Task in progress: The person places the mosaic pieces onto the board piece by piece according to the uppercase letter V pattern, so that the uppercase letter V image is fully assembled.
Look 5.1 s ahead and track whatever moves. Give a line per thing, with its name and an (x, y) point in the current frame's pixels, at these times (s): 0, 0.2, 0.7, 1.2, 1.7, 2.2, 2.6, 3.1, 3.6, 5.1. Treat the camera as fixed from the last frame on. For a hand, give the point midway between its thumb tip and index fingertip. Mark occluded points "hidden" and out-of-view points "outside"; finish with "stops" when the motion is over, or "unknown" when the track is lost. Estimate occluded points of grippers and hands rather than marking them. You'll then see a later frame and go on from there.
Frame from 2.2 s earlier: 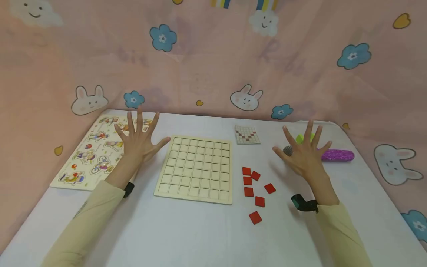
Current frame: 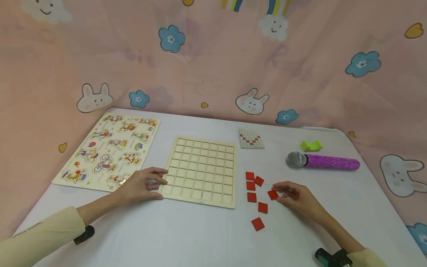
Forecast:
red square mosaic tile: (273, 194) (273, 193) (269, 189) (255, 184) (234, 184) (220, 184) (210, 184) (203, 185) (200, 184) (199, 185)
right hand: (280, 192) (281, 191) (278, 185) (263, 183) (243, 181) (228, 182) (219, 182) (211, 184) (209, 183) (270, 213)

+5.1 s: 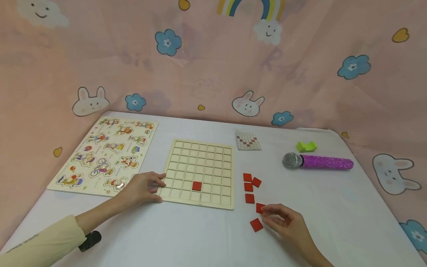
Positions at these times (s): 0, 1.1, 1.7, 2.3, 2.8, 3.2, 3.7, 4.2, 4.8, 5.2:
red square mosaic tile: (256, 225) (253, 226) (247, 211) (236, 193) (222, 183) (212, 179) (201, 178) (194, 177) (189, 176) (189, 177)
right hand: (268, 213) (258, 224) (254, 209) (244, 192) (229, 181) (219, 177) (209, 176) (201, 174) stops

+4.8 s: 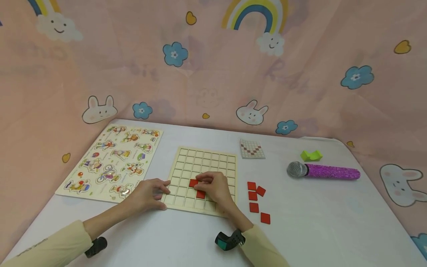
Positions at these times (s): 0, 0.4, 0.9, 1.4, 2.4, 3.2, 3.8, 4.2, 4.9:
red square mosaic tile: (266, 218) (266, 218) (266, 218) (266, 218) (266, 218) (265, 217) (266, 211) (267, 212) (271, 203)
right hand: (202, 182) (204, 180) (217, 179) (249, 185) (273, 213) (272, 214) (275, 207) (274, 206) (279, 200)

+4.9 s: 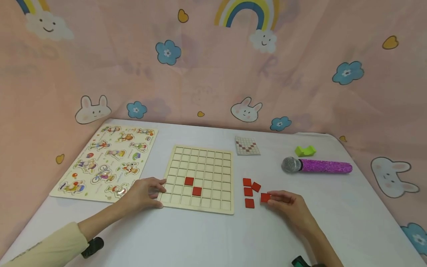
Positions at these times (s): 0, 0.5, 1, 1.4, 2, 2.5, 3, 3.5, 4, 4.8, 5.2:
red square mosaic tile: (266, 198) (254, 180) (239, 172) (226, 169) (208, 168) (198, 168) (190, 169) (186, 171) (183, 172) stops
right hand: (273, 195) (262, 179) (247, 171) (235, 168) (217, 167) (207, 166) (199, 167) (192, 169) stops

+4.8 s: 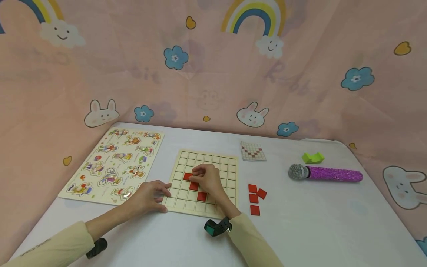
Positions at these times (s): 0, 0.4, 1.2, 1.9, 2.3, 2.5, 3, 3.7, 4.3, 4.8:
red square mosaic tile: (262, 194) (262, 194) (262, 194) (262, 194) (262, 194) (263, 194) (266, 192) (269, 189) (257, 180) (242, 173)
right hand: (197, 174) (197, 173) (223, 171) (272, 187) (270, 192) (272, 191) (275, 189) (276, 187) (266, 179) (251, 171)

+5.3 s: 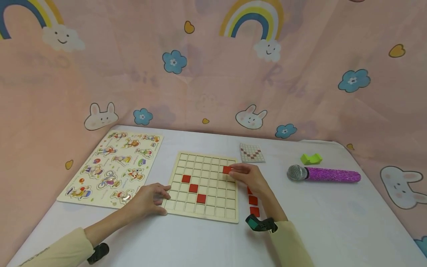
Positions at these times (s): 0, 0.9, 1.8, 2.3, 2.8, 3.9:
red square mosaic tile: (227, 170) (202, 168) (185, 169) (181, 170) stops
right hand: (236, 169) (211, 167) (193, 168) (190, 168) (190, 168) (238, 173)

